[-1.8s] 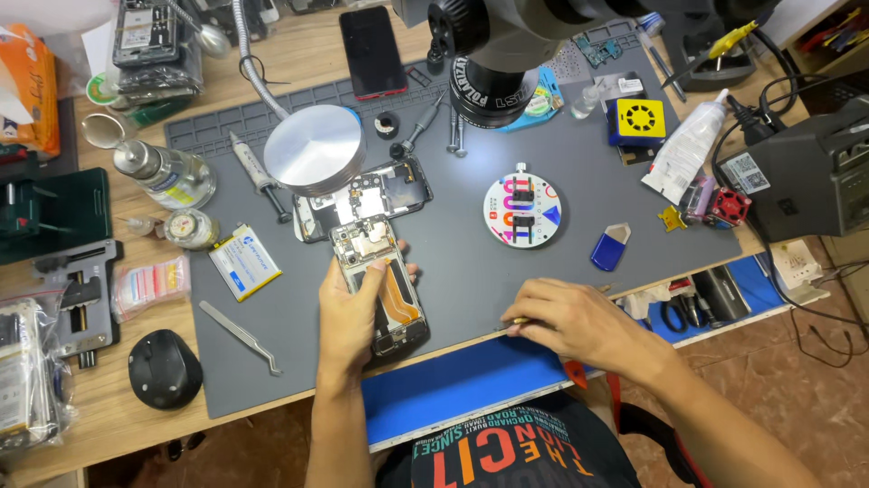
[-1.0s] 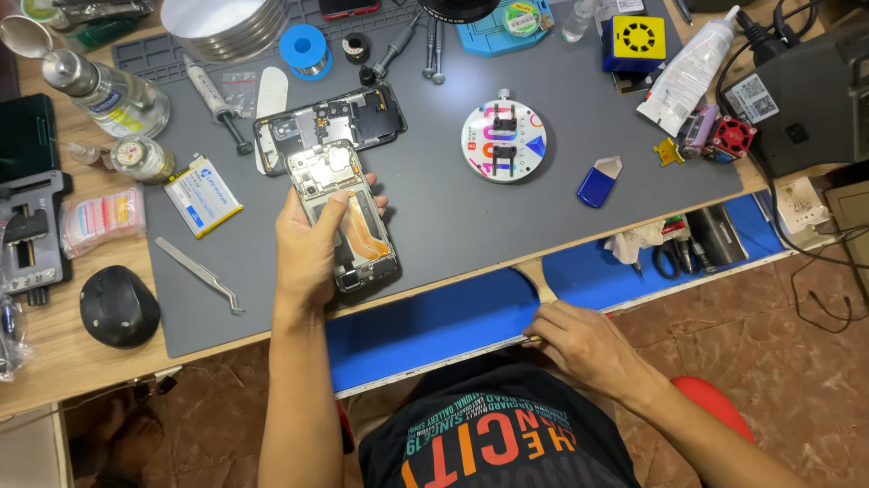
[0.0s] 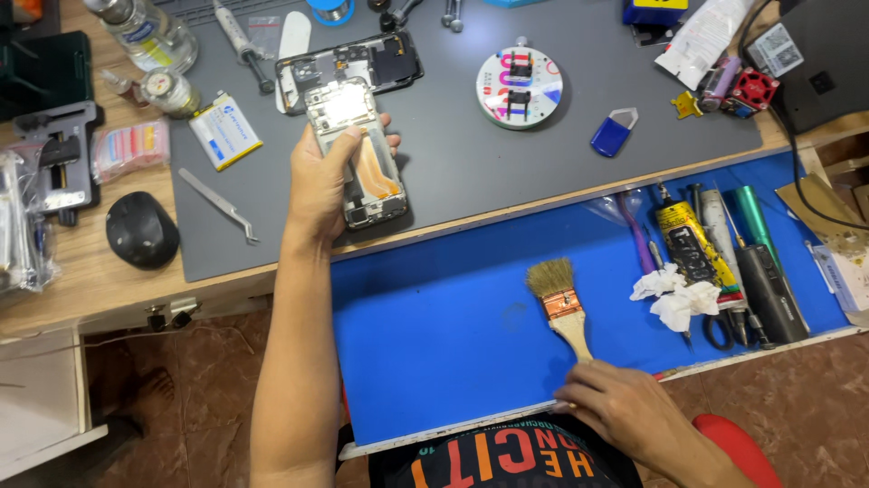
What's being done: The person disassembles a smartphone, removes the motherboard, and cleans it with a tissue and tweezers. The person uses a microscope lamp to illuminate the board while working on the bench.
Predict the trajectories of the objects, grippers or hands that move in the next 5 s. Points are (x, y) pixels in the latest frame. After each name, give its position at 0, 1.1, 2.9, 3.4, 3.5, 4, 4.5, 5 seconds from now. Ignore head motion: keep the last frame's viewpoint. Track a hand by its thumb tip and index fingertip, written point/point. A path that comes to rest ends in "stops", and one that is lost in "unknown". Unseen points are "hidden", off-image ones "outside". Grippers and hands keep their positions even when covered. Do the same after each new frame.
opened smartphone frame with orange flex cable: (357, 156) (354, 166) (370, 176) (368, 177) (368, 172) (360, 156) (364, 157) (409, 154)
phone motherboard: (341, 107) (329, 113) (351, 126) (350, 127) (347, 121) (342, 105) (347, 103) (398, 100)
blue-lined desk drawer: (577, 301) (559, 295) (588, 275) (586, 264) (587, 261) hidden hidden hidden
red-handled craft knife: hidden hidden (584, 323) (585, 306) (572, 303) (522, 234) (562, 138) (606, 32)
left hand: (358, 126)/(355, 111) (351, 133)/(346, 118) (370, 147)/(372, 131) (369, 145)/(369, 129) (367, 142)/(369, 127) (359, 122)/(362, 107) (364, 121)/(367, 108) (411, 121)/(416, 103)
right hand: (556, 407)/(560, 398) (399, 76)/(401, 69) (517, 363)/(532, 364) (515, 352)/(541, 353) (521, 334)/(538, 335) (493, 235)/(489, 213) (563, 92)/(560, 53) (463, 76)/(448, 60)

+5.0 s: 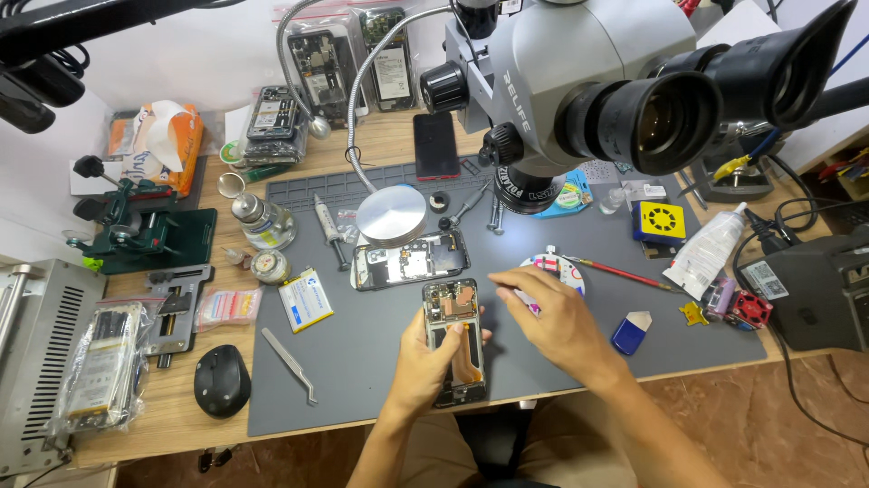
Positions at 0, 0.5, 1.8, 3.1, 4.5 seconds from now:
opened smartphone frame with orange flex cable: (456, 344) (460, 341) (451, 338) (439, 348) (439, 348)
phone motherboard: (451, 300) (453, 299) (457, 298) (441, 320) (437, 318)
left hand: (461, 321)/(464, 300) (466, 319)/(468, 297) (447, 311)/(437, 291) (436, 343)/(419, 310) (439, 337)/(444, 302)
right hand: (506, 293)/(494, 277) (485, 293)/(471, 278) (489, 288)/(485, 282) (465, 296)/(460, 299) (457, 315)/(453, 316)

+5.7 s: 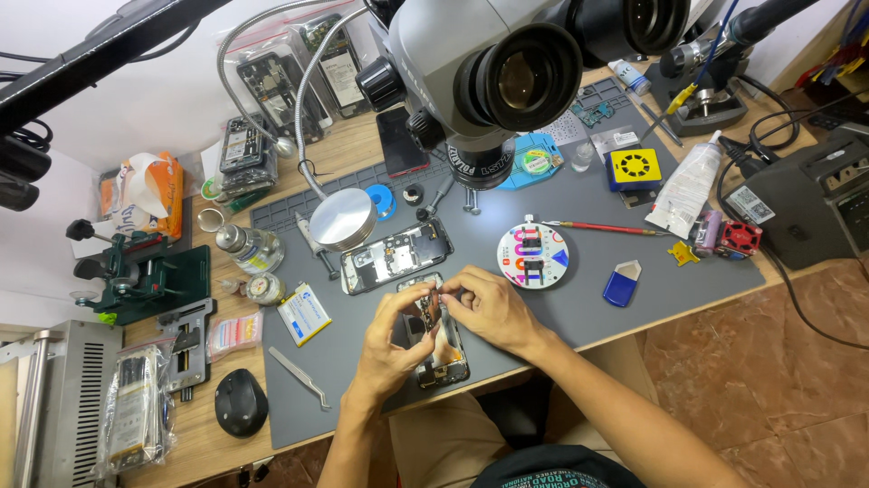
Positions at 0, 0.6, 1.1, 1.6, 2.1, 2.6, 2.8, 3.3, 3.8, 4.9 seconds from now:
phone motherboard: (428, 309) (427, 309) (428, 309) (388, 302) (405, 306) (417, 309) (422, 312) (426, 322) (417, 321) (381, 315)
left hand: (434, 329)/(429, 291) (432, 329)/(428, 289) (443, 332)/(431, 288) (400, 324)/(383, 280) (421, 332)/(400, 283) (421, 327)/(410, 295) (424, 326)/(418, 297) (425, 337)/(421, 317) (417, 336)/(404, 312) (401, 325)/(361, 312)
right hand: (446, 299)/(445, 296) (445, 302)/(448, 301) (443, 299)/(449, 299) (455, 287)/(454, 289) (421, 298)/(418, 296) (425, 299)/(422, 304) (428, 298)/(426, 306) (429, 313)/(430, 321) (417, 309)/(418, 318) (393, 303)/(394, 308)

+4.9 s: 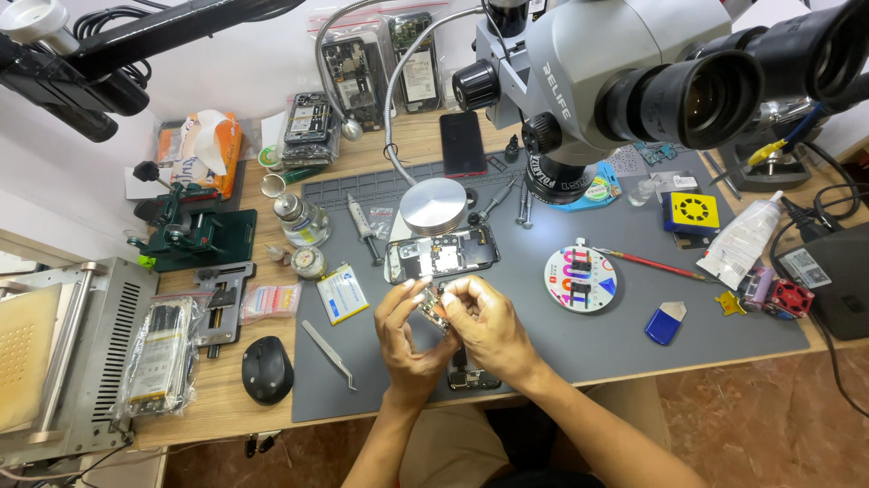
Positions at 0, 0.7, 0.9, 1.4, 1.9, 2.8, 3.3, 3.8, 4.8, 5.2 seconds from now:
phone motherboard: (433, 306) (416, 303) (407, 298) (429, 313) (442, 311) (441, 289) (431, 259) (437, 255) (426, 256) (424, 263)
left hand: (451, 320)/(419, 300) (435, 314)/(398, 293) (426, 313)/(391, 290) (438, 332)/(423, 291) (454, 335)/(433, 296) (453, 309)/(437, 269) (444, 275)/(426, 236) (443, 270)/(432, 234) (420, 262)/(414, 235) (414, 267)/(418, 238)
right hand: (446, 297)/(444, 303) (468, 250)/(470, 249) (460, 247)/(466, 248) (445, 292)/(436, 280) (450, 315)/(448, 308) (445, 275)/(447, 278) (442, 247)/(444, 247) (449, 243)/(448, 248) (450, 233)/(446, 228) (432, 239)/(431, 229)

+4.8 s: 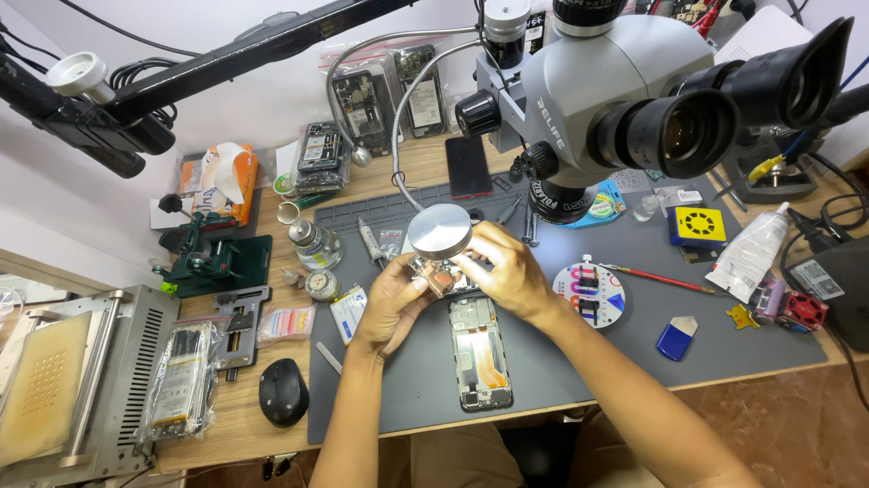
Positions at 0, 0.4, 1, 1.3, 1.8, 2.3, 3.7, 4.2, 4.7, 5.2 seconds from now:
phone motherboard: (434, 277) (433, 283) (431, 278) (436, 279) (436, 275) (437, 272) (417, 265) (423, 271) (426, 267) (429, 268)
left hand: (428, 283)/(423, 256) (423, 287)/(426, 259) (433, 289)/(429, 261) (435, 289)/(427, 260) (441, 287)/(429, 255) (443, 285)/(432, 256) (410, 273)/(411, 247) (422, 278)/(416, 253) (430, 281)/(419, 253) (434, 280)/(420, 251)
right hand: (457, 253)/(453, 249) (439, 260)/(438, 251) (436, 260)/(435, 239) (442, 262)/(440, 232) (433, 260)/(439, 240) (437, 260)/(444, 243) (456, 264)/(466, 264) (430, 262)/(433, 264) (428, 264)/(434, 263) (432, 265)/(440, 271)

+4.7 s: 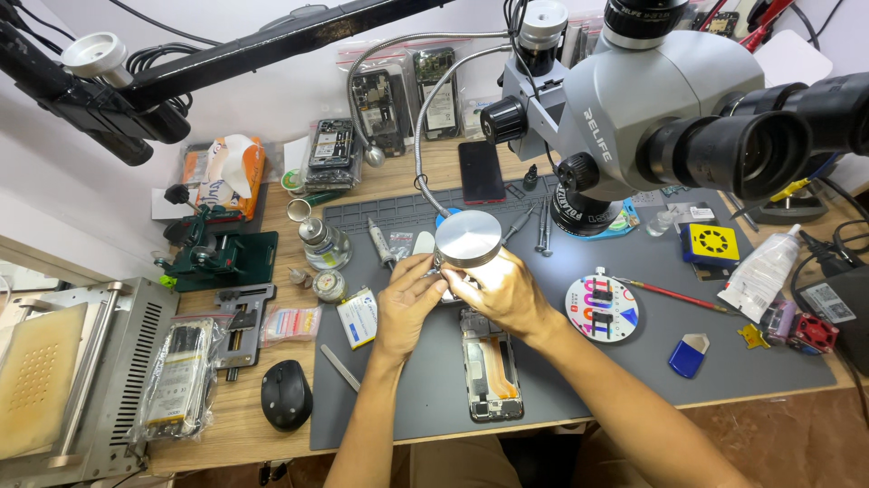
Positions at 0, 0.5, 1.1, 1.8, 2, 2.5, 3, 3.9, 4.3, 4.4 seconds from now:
phone motherboard: (441, 271) (444, 272) (446, 273) (433, 271) (440, 276) (445, 282) (449, 282) stops
left hand: (443, 286)/(432, 256) (447, 285)/(434, 255) (445, 282)/(433, 253) (419, 279)/(424, 254) (427, 284)/(431, 258) (445, 287)/(443, 263) stops
right hand: (446, 268)/(452, 268) (448, 270)/(456, 276) (457, 266)/(463, 264) (479, 263)/(486, 264) (466, 264)/(472, 264) (447, 265)/(457, 254) (451, 269)/(458, 259) stops

